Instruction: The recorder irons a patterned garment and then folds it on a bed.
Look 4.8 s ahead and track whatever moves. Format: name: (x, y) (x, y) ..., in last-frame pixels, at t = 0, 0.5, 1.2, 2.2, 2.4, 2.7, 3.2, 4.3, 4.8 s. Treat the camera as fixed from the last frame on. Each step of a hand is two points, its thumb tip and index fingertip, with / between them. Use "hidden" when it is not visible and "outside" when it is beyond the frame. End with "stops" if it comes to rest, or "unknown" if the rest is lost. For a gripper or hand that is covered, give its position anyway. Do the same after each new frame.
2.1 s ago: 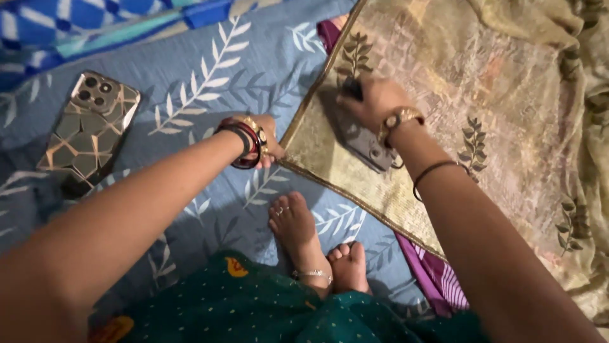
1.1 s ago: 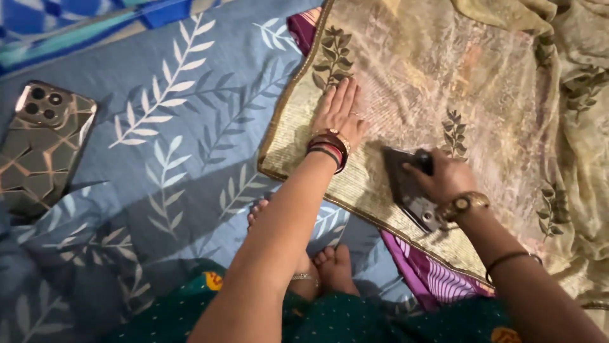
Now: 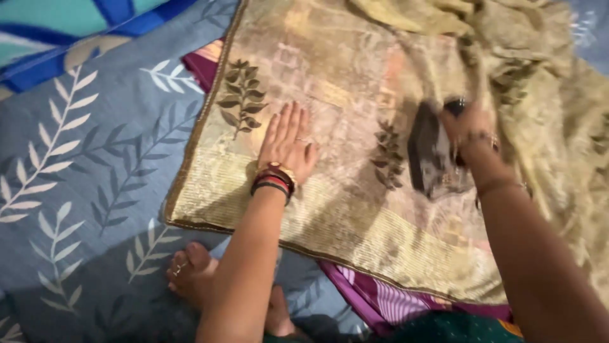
dark metal iron with black handle: (438, 151) (478, 192) (465, 145) outside outside outside outside stops
beige leaf-patterned saree: (400, 143) (400, 143) (400, 143) (400, 143) (400, 143) (400, 143) (429, 187) (487, 200) (481, 193)
left hand: (313, 145)/(302, 106) (398, 165)/(401, 136) (400, 180)/(398, 153) (399, 232)/(410, 198) (492, 263)/(497, 238) outside (393, 269)/(399, 259) (329, 226)/(340, 218) (329, 241)/(336, 229)
right hand: (435, 111)/(466, 103) (479, 155)/(500, 156) (472, 108)/(489, 110) outside outside outside (477, 275)/(515, 253) (416, 257)/(426, 238) (320, 239)/(318, 228)

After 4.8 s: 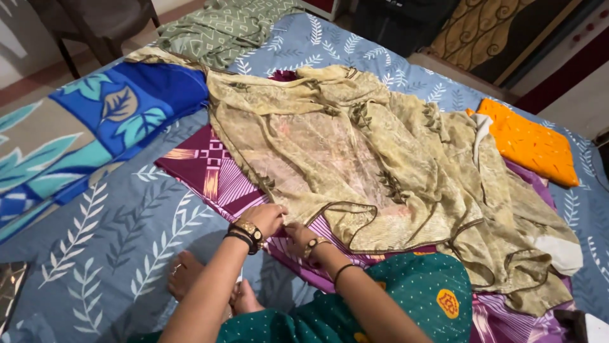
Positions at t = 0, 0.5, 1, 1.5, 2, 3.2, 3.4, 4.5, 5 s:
beige leaf-patterned saree: (376, 167) (368, 158) (372, 144) (385, 137) (393, 129) (360, 118) (360, 108) (503, 177) (374, 239)
left hand: (281, 220)/(285, 214) (275, 208)/(278, 205) (315, 176)/(317, 165) (344, 195)/(340, 202) (369, 187)/(346, 173) (384, 192)/(377, 193) (388, 185)/(382, 190) (535, 139)/(532, 141) (209, 238)/(200, 241)
right hand: (287, 242)/(285, 237) (315, 233)/(323, 201) (405, 201)/(408, 200) (461, 206)/(485, 197) (458, 181)/(465, 181) (392, 185)/(385, 190) (389, 181)/(399, 177) outside unknown

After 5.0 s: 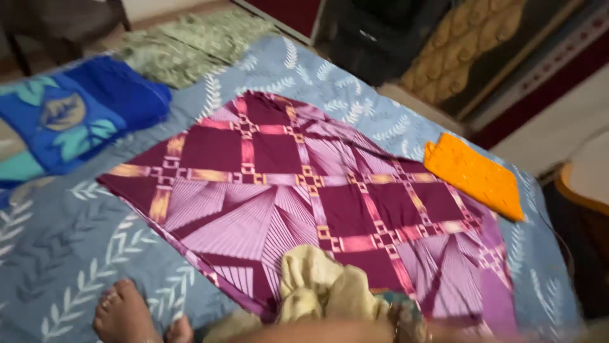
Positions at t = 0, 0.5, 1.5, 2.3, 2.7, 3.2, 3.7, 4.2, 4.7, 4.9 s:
beige leaf-patterned saree: (328, 300) (238, 93) (216, 147) (235, 159) (228, 154) (220, 164) (225, 167) (218, 172) (231, 165) (229, 145)
left hand: (139, 294)/(127, 298) (226, 114)/(210, 101) (207, 202)/(194, 198) (195, 216)/(168, 192) (145, 208)/(140, 209) (237, 252)/(244, 239) (209, 263)/(203, 265) (280, 272)/(280, 268) (339, 216)/(350, 207) (330, 193)/(321, 194)

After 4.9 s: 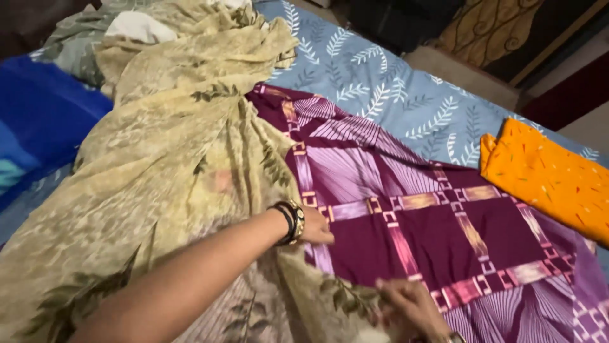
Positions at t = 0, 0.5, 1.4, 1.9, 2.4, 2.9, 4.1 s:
beige leaf-patterned saree: (176, 181) (202, 131) (209, 141) (238, 175) (288, 194) (278, 159) (287, 172)
left hand: (327, 238)/(315, 235) (292, 110)/(286, 107) (373, 246)/(367, 246) (416, 253)/(409, 261) (276, 89)/(272, 83) (453, 248)/(453, 236) (330, 217)/(336, 209)
right hand: (380, 286)/(377, 300) (366, 260)/(369, 262) (390, 251)/(385, 252) (471, 238)/(456, 243) (472, 245)/(473, 254) (433, 254)/(459, 240) (417, 252)/(444, 235)

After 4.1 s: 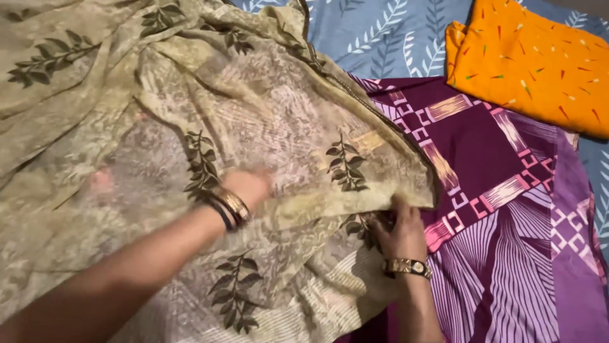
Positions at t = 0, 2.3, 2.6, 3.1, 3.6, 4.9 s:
beige leaf-patterned saree: (200, 152) (228, 192) (198, 185) (159, 169) (108, 182) (139, 179)
left hand: (268, 197)/(277, 184) (56, 121)/(38, 127) (134, 211)/(140, 198) outside outside (4, 341)/outside
right hand: (374, 217)/(405, 194) (358, 43)/(366, 27) (341, 120)/(348, 81) (412, 288)/(411, 259) (464, 299)/(460, 285) (428, 256)/(458, 232)

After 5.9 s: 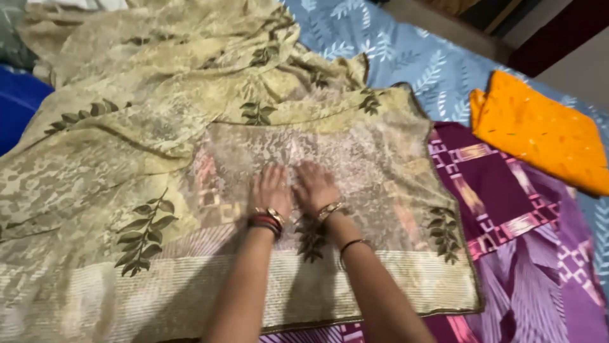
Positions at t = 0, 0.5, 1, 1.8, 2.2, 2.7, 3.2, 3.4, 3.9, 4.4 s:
beige leaf-patterned saree: (233, 167) (233, 167) (225, 185) (240, 225) (243, 258) (236, 229) (236, 229) (236, 229) (236, 229) (231, 197)
left hand: (284, 189)/(278, 163) (274, 223)/(264, 191) (201, 290)/(189, 261) outside/(239, 336) outside/(255, 340) (216, 287)/(163, 269) (259, 303)/(240, 273) (316, 278)/(299, 249) (176, 237)/(153, 242) (184, 180)/(159, 165)
right hand: (302, 186)/(305, 164) (391, 219)/(409, 194) (440, 304)/(447, 281) (453, 326)/(456, 320) (474, 310)/(458, 293) (364, 267)/(382, 246) (424, 270)/(447, 261) stops

